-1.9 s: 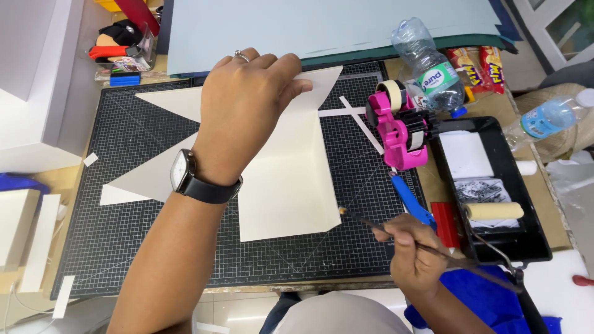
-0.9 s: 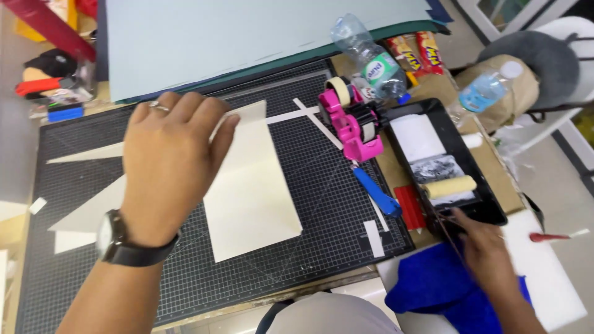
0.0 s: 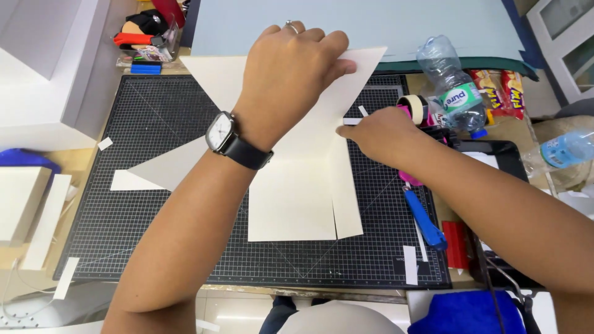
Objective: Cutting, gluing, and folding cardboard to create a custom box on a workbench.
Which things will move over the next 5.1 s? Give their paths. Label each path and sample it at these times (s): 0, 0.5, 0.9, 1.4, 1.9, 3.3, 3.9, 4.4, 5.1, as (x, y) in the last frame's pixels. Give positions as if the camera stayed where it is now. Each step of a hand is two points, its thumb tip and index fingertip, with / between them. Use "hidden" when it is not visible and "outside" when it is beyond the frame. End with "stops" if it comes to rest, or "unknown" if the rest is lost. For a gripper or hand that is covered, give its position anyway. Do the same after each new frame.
cardboard box: (290, 153) (296, 154) (301, 156) (299, 151) (306, 152) (291, 168) (292, 169) (296, 172) (300, 177)
left hand: (352, 65)/(322, 60) (355, 70)/(324, 65) (356, 75)/(325, 69) (355, 77)/(327, 75) (341, 92)/(329, 84) (317, 210)/(340, 187) (320, 211)/(340, 189) (348, 191)/(342, 184) (347, 132)/(344, 114)
right hand: (376, 132)/(339, 130) (391, 195)/(362, 193) (417, 244)/(391, 246) unknown

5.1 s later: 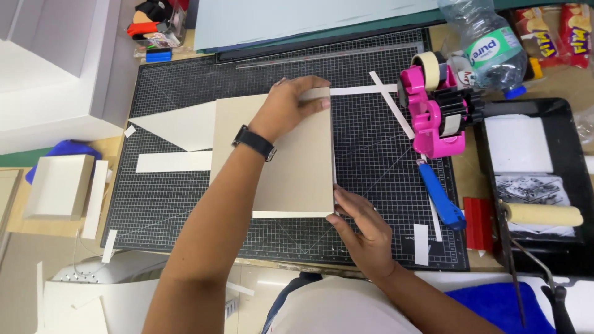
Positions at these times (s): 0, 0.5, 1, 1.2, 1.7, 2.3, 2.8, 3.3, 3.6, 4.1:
cardboard box: (277, 156) (275, 156) (273, 157) (274, 156) (269, 153) (266, 155) (263, 159) (261, 158) (266, 154) (275, 152)
left hand: (330, 103)/(329, 84) (328, 105)/(330, 84) (328, 105)/(330, 86) (328, 105)/(331, 82) (318, 225)/(332, 196) (319, 214)/(328, 195) (318, 213)/(327, 197) (319, 222)/(324, 198) (321, 210)/(327, 196) (329, 206)/(332, 195)

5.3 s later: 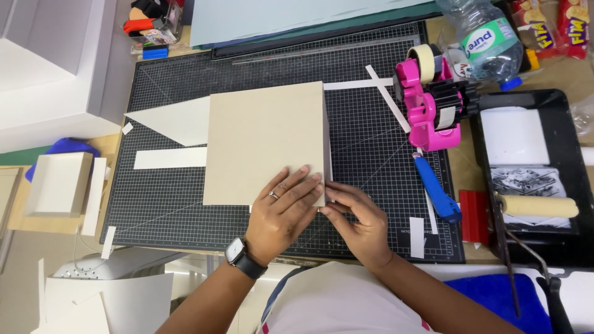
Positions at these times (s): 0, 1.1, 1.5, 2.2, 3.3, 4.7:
cardboard box: (266, 147) (264, 146) (260, 147) stops
piece of masking tape: hidden hidden (444, 116) (446, 115) (329, 195) (321, 198)
left hand: (323, 202)/(324, 188) (326, 207)/(322, 191) (326, 206)/(319, 196) (322, 205)/(315, 197) (321, 205)/(313, 202) (317, 215)/(319, 188)
right hand: (322, 209)/(325, 189) (332, 216)/(335, 191) (479, 94)/(479, 104) (452, 114)/(457, 113) (340, 193)/(335, 191) (332, 197)/(331, 201)

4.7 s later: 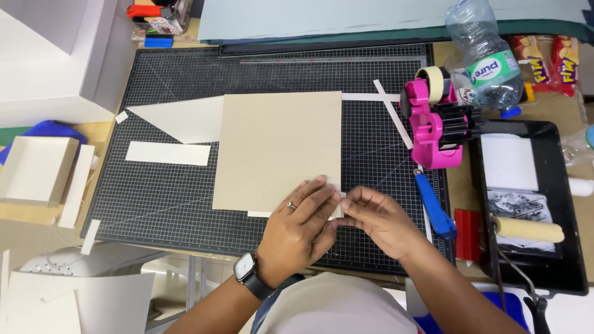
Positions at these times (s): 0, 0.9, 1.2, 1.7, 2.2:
cardboard box: (279, 153) (283, 154) (279, 140) (275, 162) (265, 177)
piece of masking tape: (338, 205) (334, 207) (333, 186) (325, 217) (290, 248)
left hand: (336, 222)/(340, 196) (342, 238)/(343, 228) (332, 236)/(342, 227) unknown
right hand: (345, 205)/(344, 209) (343, 203)/(350, 192) (356, 136)/(357, 115) (341, 113)/(332, 102) (335, 145)/(332, 129)

